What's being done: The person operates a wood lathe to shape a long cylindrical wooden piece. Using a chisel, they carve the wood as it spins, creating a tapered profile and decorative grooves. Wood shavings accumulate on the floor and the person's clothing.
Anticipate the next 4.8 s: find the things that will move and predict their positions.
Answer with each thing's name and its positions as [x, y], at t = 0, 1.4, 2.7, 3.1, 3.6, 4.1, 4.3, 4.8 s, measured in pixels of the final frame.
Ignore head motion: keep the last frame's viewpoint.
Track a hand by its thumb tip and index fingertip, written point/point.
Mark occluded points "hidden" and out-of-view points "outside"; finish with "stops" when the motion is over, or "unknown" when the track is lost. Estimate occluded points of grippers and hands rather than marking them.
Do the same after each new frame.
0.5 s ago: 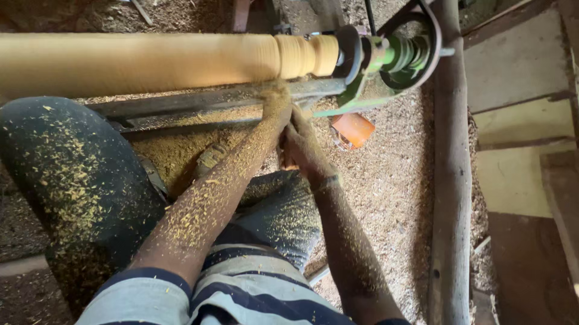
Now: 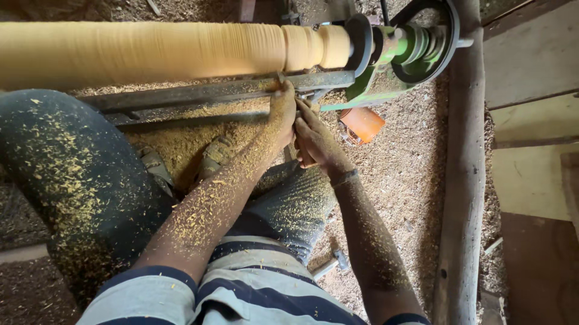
left hand: [284, 83]/[299, 94] [292, 84]/[298, 97] [300, 84]/[298, 97] [298, 79]/[292, 92] [294, 85]/[304, 104] [291, 87]/[304, 101] [290, 88]/[304, 101] [286, 89]/[301, 101]
right hand: [300, 119]/[295, 101] [295, 119]/[295, 104] [288, 112]/[287, 100] [292, 114]/[294, 93] [302, 121]/[303, 99] stops

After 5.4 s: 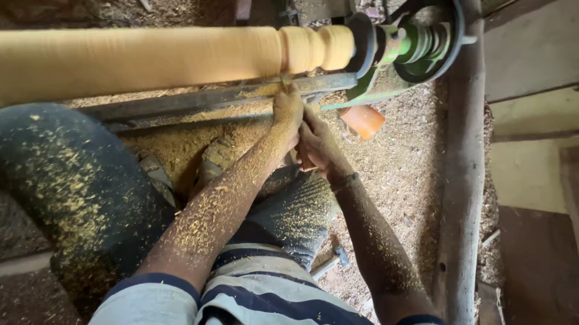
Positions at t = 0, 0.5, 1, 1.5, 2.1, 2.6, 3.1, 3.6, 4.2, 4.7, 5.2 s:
wood-handled turning chisel: [296, 122] [289, 111] [291, 108] [297, 116] [295, 112] [291, 107] [287, 119] [290, 116] [291, 118] [293, 116] [292, 121]
left hand: [291, 79]/[302, 97] [295, 80]/[294, 85] [297, 76]/[301, 90] [294, 78]/[304, 93] [292, 79]/[302, 93] [303, 72]/[309, 86] [283, 76]/[295, 91] [285, 76]/[295, 90] [294, 77]/[300, 99] [290, 73]/[299, 95] [285, 73]/[294, 88]
right hand: [299, 117]/[296, 101] [290, 113]/[290, 94] [294, 107]/[294, 87] [306, 113]/[301, 93] [303, 111]/[298, 93] [293, 107]/[297, 90] [293, 119]/[292, 93] [296, 103]/[299, 76] [291, 112]/[295, 90] [295, 116]/[294, 89] [294, 116]/[292, 93]

